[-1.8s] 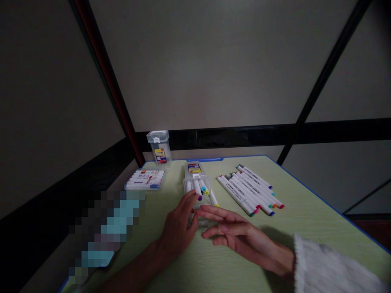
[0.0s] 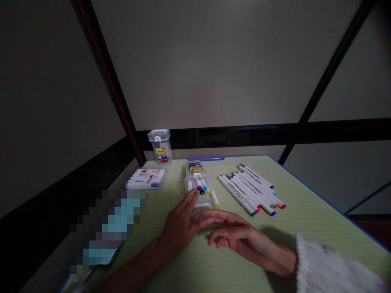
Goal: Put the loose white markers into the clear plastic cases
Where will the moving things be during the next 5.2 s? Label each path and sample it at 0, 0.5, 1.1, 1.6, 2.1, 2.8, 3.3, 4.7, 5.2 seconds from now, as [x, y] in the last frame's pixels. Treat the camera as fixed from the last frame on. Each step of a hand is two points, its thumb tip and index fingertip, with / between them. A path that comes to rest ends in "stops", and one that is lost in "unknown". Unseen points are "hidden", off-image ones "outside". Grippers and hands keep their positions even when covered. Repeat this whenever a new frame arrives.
white marker with dark blue ends: [254, 195] [254, 195] [254, 195] [254, 195] [254, 195] [254, 195] [254, 195] [244, 197] [236, 199]
bunch of white markers with colored caps: [249, 190] [249, 190] [249, 190] [249, 190] [249, 190] [249, 190] [249, 190] [240, 193] [235, 195]
left hand: [195, 214]/[201, 193] [195, 213]/[202, 195] [194, 212]/[201, 205] [195, 212]/[202, 211] [196, 214]/[203, 216] stops
right hand: [219, 238]/[201, 215] [218, 241]/[203, 222] [217, 233]/[215, 227] [217, 222]/[218, 221] [216, 223]/[217, 232] [229, 214]/[225, 220] [240, 200]/[234, 202] [250, 189]/[249, 184] [249, 191]/[243, 183]

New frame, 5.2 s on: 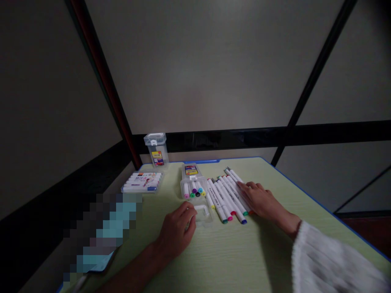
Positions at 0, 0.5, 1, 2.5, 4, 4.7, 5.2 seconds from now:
white marker with dark blue ends: [231, 200] [231, 200] [231, 201] [230, 197] [220, 200] [218, 211] [222, 216]
left hand: [192, 216]/[199, 220] [192, 217]/[198, 220] [193, 216]/[199, 220] [193, 216]/[199, 220] [198, 228]/[206, 230] [206, 236]/[214, 237] [213, 252]/[219, 245]
right hand: [244, 192]/[238, 185] [235, 194]/[234, 193] [235, 195]/[235, 196] [236, 203]/[235, 201] [218, 202]/[220, 213] [211, 226]/[214, 222] unknown

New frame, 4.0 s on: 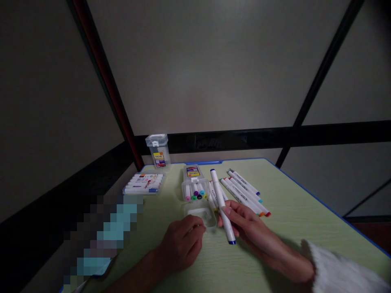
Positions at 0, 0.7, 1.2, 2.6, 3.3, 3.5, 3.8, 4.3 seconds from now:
white marker with dark blue ends: [222, 206] [221, 219] [224, 224] [219, 227] [220, 228] [221, 229] [221, 231] [218, 235]
left hand: [199, 233]/[207, 235] [207, 243]/[216, 244] [215, 259]/[221, 252] [221, 278]/[213, 251] [220, 278]/[215, 249] [219, 278]/[216, 247] [219, 278]/[217, 247] [225, 292]/[218, 257]
right hand: [220, 206]/[222, 217] [213, 232]/[216, 227] unknown

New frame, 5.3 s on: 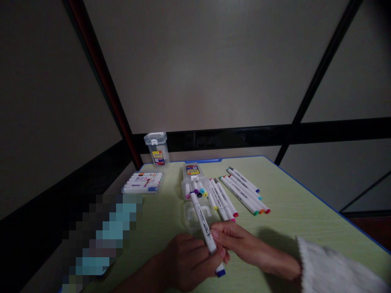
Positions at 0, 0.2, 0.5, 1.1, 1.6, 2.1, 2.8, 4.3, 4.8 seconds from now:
white marker with dark blue ends: [206, 230] [204, 227] [202, 221] [199, 216] [198, 212] [198, 212] [197, 208] stops
left hand: [222, 270]/[226, 256] [219, 263]/[224, 251] [217, 257]/[218, 242] [211, 249]/[213, 233] [210, 245]/[212, 226] [208, 243]/[211, 226] [206, 237]/[208, 221] [205, 230]/[206, 218] [204, 229]/[207, 217]
right hand: [211, 233]/[219, 255] [212, 233]/[217, 253] [212, 234]/[217, 251] [213, 233]/[212, 246] [212, 234]/[203, 241] [211, 235]/[205, 244] [209, 245]/[207, 248] [208, 260]/[208, 255] [208, 261]/[208, 256]

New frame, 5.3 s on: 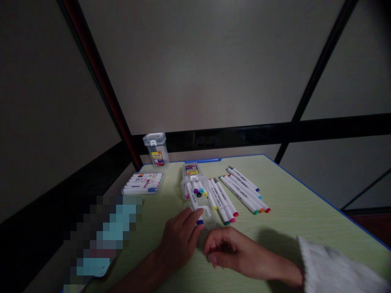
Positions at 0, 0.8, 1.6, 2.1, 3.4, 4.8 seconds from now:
left hand: [201, 223]/[204, 211] [198, 219]/[202, 208] stops
right hand: [208, 262]/[209, 257] [208, 263]/[210, 260] [209, 267]/[209, 266] [210, 269]/[209, 268] [213, 274]/[210, 273] [213, 275]/[208, 275]

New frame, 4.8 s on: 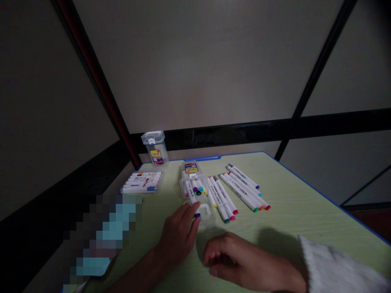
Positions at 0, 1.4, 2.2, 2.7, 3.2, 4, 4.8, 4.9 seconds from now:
white marker with dark blue ends: [192, 197] [191, 194] [190, 192] [189, 187] [189, 186] [188, 184] stops
left hand: [197, 217]/[202, 204] [193, 215]/[198, 202] [191, 217]/[196, 210] [192, 216]/[201, 205] [193, 217]/[201, 205] [191, 216]/[197, 202] stops

